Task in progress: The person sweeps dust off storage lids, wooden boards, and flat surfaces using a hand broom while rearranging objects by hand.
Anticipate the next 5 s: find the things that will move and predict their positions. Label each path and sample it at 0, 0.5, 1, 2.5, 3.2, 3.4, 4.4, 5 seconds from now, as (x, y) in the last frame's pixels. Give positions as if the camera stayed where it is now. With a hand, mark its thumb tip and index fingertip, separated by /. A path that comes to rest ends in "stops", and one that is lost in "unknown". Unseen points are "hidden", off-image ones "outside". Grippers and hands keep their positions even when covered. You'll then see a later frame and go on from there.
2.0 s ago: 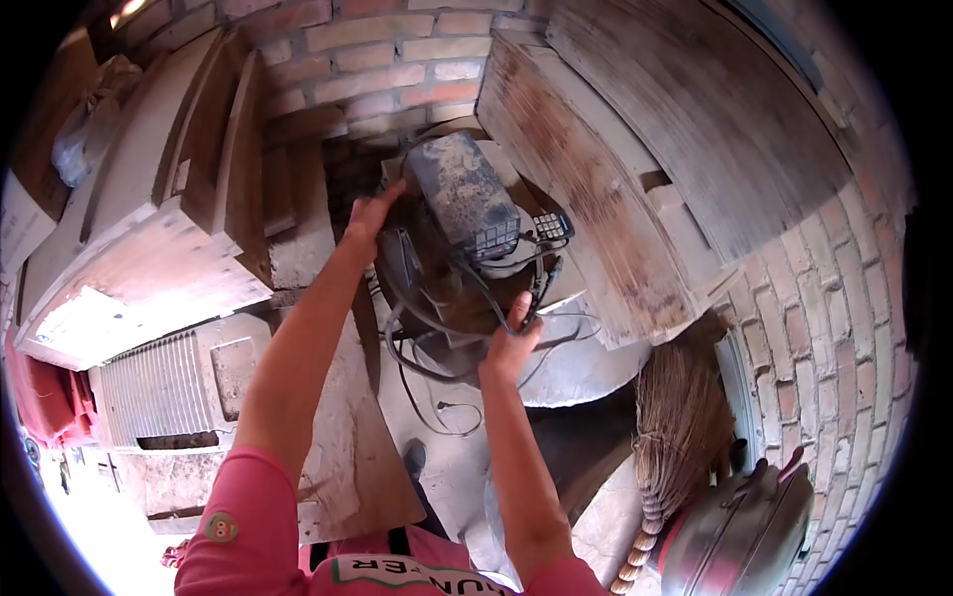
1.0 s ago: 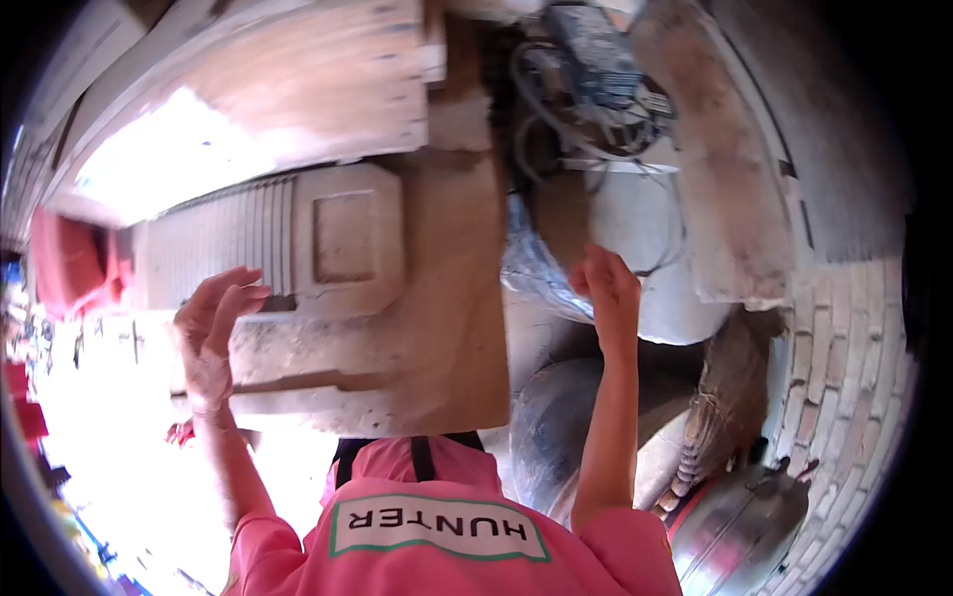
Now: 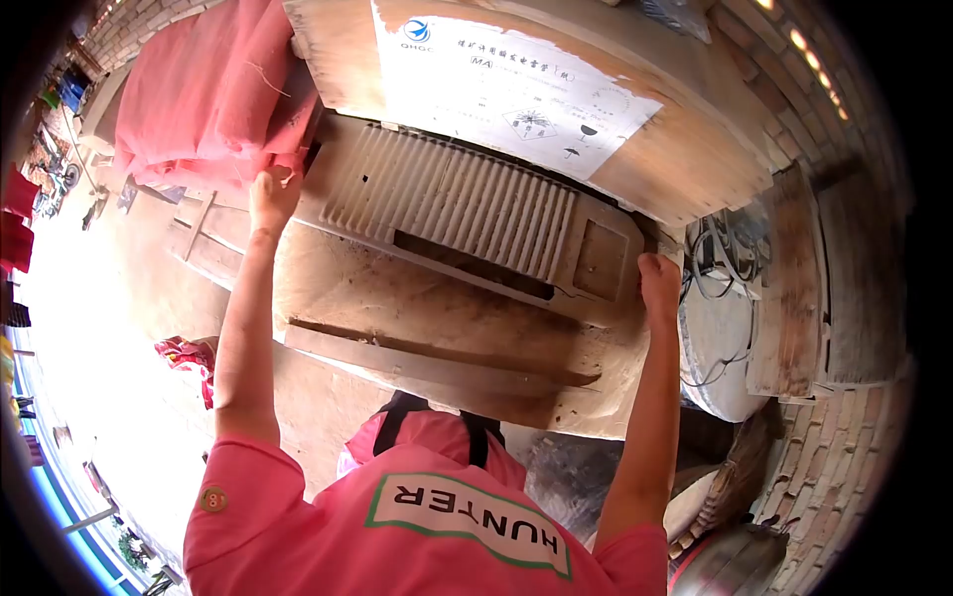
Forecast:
ribbed washboard: (462, 216) (471, 226) (468, 287) (281, 454) (328, 447) (319, 431) (343, 467) (352, 491)
left hand: (295, 174)/(288, 175) (284, 180)/(279, 190) (272, 208)/(256, 228) (203, 390)/(206, 388) (215, 448)/(218, 448) (229, 444)/(232, 444) (234, 447)/(236, 448) (242, 450)/(243, 450)
right hand: (641, 256)/(641, 261) (650, 250)/(649, 269) (678, 363)/(662, 379) (281, 466)/(293, 477) (319, 454)/(333, 459) (300, 439)/(312, 442) (323, 490)/(337, 489) (305, 503)/(311, 503)

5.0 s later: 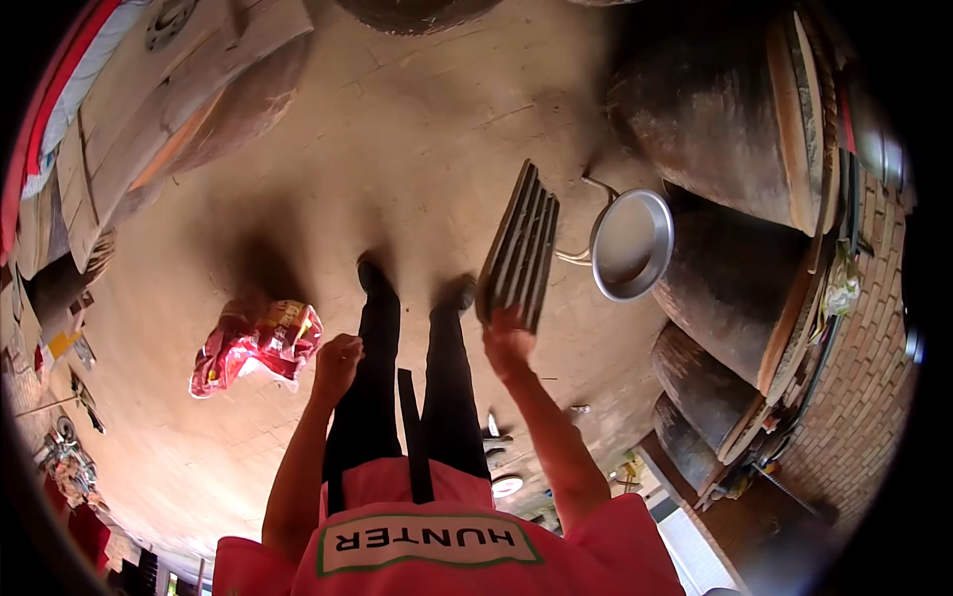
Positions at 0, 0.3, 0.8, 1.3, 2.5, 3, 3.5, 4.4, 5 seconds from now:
ribbed washboard: (520, 250) (486, 257) (547, 259) (553, 335) (500, 214) (509, 259) (497, 246) (534, 222) (552, 276)
straw hand broom: (831, 134) (831, 134) (831, 134) (831, 134) (831, 134) (820, 83) (829, 54) hidden hidden
left hand: (358, 344)/(359, 344) (382, 349)/(383, 349) (411, 337)/(416, 345) (470, 325)/(475, 334) (459, 251)/(448, 242) (488, 275)/(471, 270) (480, 270)/(466, 265) (536, 270)/(512, 266) (561, 318)/(537, 327)
right hand: (492, 324)/(499, 313) (460, 305)/(463, 290) (569, 281)/(586, 286) (648, 419)/(649, 425) (840, 175)/(850, 180) (827, 147)/(833, 154) (841, 216)/(838, 200) unknown

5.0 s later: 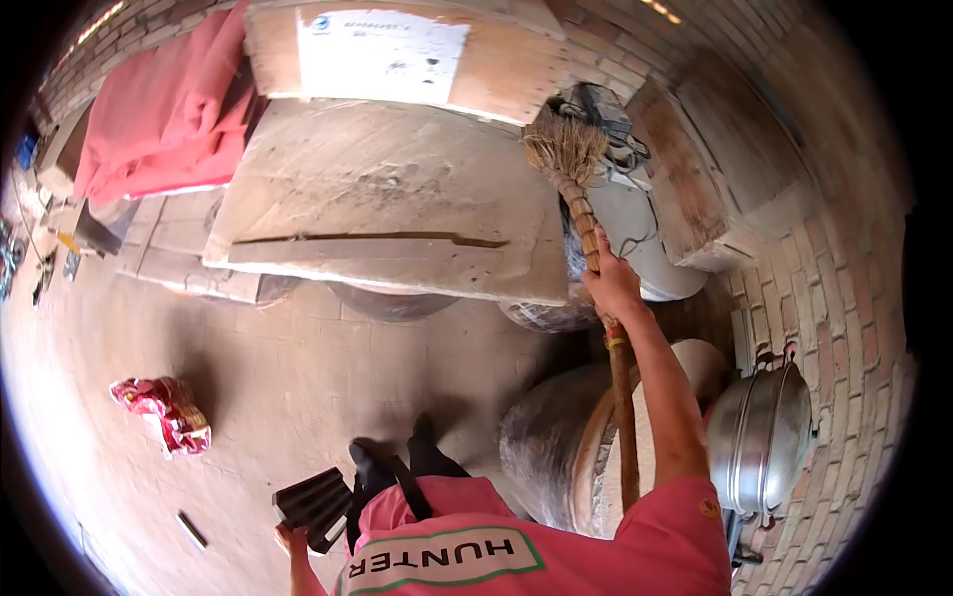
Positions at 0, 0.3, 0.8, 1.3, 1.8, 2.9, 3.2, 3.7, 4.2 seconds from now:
ribbed washboard: (316, 507) (309, 514) (292, 495) (294, 499) (308, 516) (317, 519) (317, 528) (301, 522) (296, 512)
straw hand broom: (582, 216) (513, 261) (555, 250) (442, 260) (385, 246) (369, 179) (315, 272) (401, 223) (399, 168)
left hand: (304, 529)/(290, 524) (299, 530)/(287, 525) (283, 519)/(272, 512) (287, 520)/(275, 514) (298, 533)/(284, 526) (311, 542)/(301, 541) (313, 550)/(302, 550) (294, 542)/(283, 539) (289, 541)/(277, 539)
right hand: (587, 276)/(605, 226) (561, 358)/(570, 289) (560, 350)/(586, 294) (504, 384)/(517, 309) (444, 347)/(447, 274) (431, 243)/(418, 183) (417, 342)/(384, 271) (480, 336)/(474, 264) (473, 204)/(474, 179)

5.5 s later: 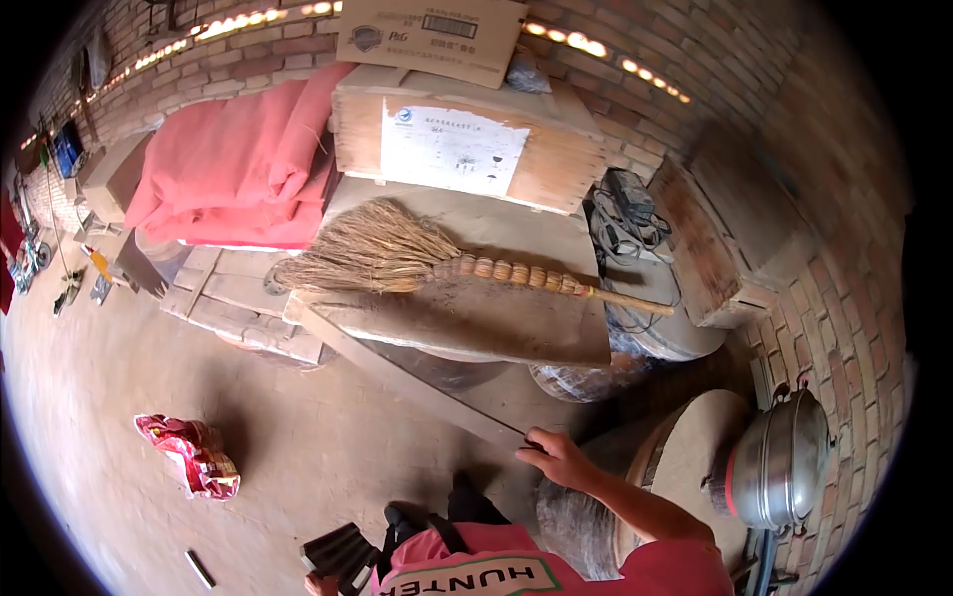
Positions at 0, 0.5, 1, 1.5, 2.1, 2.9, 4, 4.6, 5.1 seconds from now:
ribbed washboard: (341, 554) (346, 543) (356, 537) (367, 531) (354, 530) (332, 570) (301, 573) outside outside
straw hand broom: (465, 267) (465, 267) (465, 267) (468, 269) (466, 282) (585, 321) (497, 485) (498, 315) (392, 516)
long thin wooden strip: (414, 387) (476, 133) (475, 112) (475, 97) (475, 97) hidden hidden hidden hidden
right hand: (519, 451)/(532, 448) (578, 192)/(588, 191) unknown

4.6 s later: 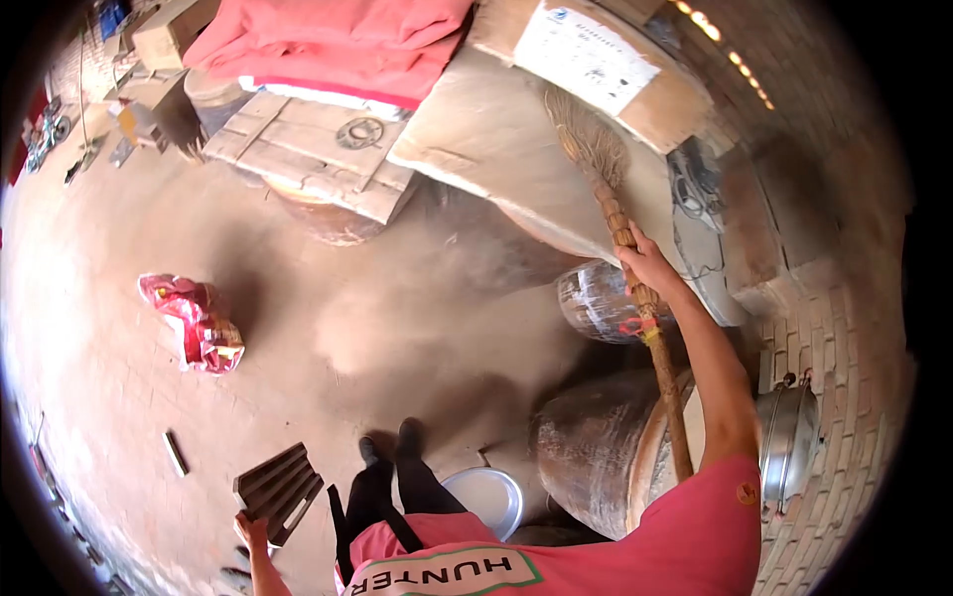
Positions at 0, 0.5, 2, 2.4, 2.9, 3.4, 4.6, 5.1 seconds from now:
ribbed washboard: (280, 490) (271, 494) (260, 489) (270, 488) (270, 497) (258, 501) (275, 506) (270, 512)
straw hand broom: (610, 209) (534, 363) (693, 343) (658, 355) (612, 393) (539, 292) (546, 188) (460, 373)
left hand: (262, 521)/(250, 516) (256, 509)/(244, 499) (238, 506)/(228, 499) (250, 511)/(237, 499) (253, 512)/(241, 502) (243, 523)/(229, 510) (259, 521)/(244, 511) (253, 529)/(240, 522)
right hand: (619, 256)/(632, 226) (578, 476)/(591, 404) (669, 419)/(705, 387) (643, 421)/(674, 376) (597, 521)/(644, 469) (552, 382)/(567, 331) (549, 252)/(569, 199) (526, 488)/(526, 423)

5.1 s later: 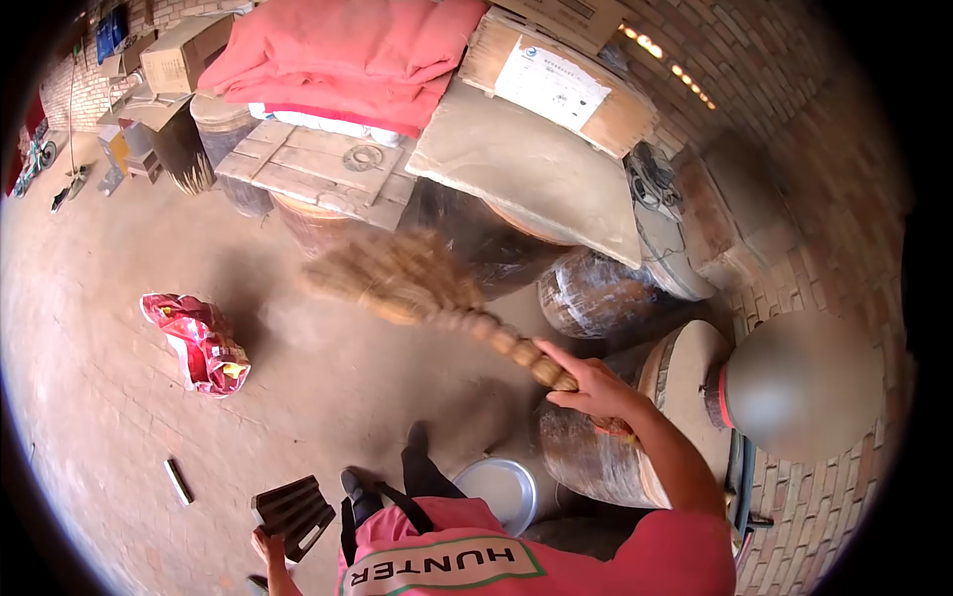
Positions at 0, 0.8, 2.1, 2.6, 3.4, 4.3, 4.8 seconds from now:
ribbed washboard: (295, 516) (251, 458) (622, 122) (569, 223) (561, 181) (562, 150) (551, 138)
straw hand broom: (484, 328) (487, 391) (545, 430) (568, 465) (556, 423) (555, 397) (547, 392)
left hand: (279, 535)/(264, 530) (220, 471)/(213, 472) (699, 112)/(690, 97) (661, 293)/(657, 293) (625, 222)/(626, 202) (545, 170)/(559, 151) (554, 161)/(560, 142)
right hand: (559, 394)/(550, 335) (530, 460)/(536, 412) (539, 475)/(542, 471) (545, 482)/(545, 485) (563, 425)/(563, 430) (548, 383)/(548, 392) (545, 391)/(546, 400)

